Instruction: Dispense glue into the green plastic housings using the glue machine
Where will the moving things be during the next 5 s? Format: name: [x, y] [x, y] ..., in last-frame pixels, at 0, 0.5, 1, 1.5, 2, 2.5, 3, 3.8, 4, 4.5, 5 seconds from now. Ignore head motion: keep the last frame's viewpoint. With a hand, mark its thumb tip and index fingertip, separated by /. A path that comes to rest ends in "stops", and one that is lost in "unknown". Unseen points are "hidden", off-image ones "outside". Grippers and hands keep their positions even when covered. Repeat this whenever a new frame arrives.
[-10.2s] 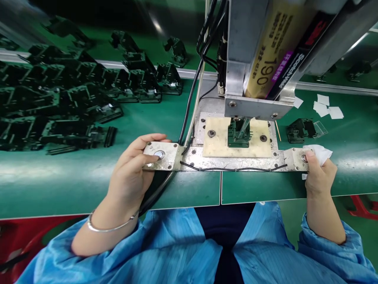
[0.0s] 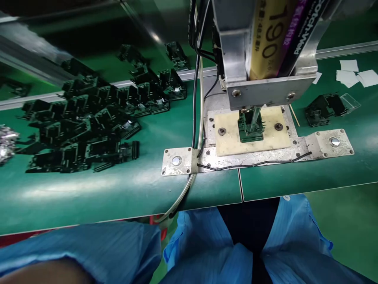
dark green plastic housing: [250, 126] [250, 126] [250, 126] [250, 126] [250, 126] [250, 126] [250, 126] [250, 126] [250, 126] [250, 126] [254, 134]

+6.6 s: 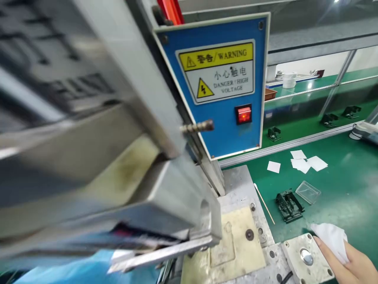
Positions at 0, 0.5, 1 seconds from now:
right hand: [316, 244]/[314, 239] [314, 239]/[317, 253] [318, 234]/[316, 232]

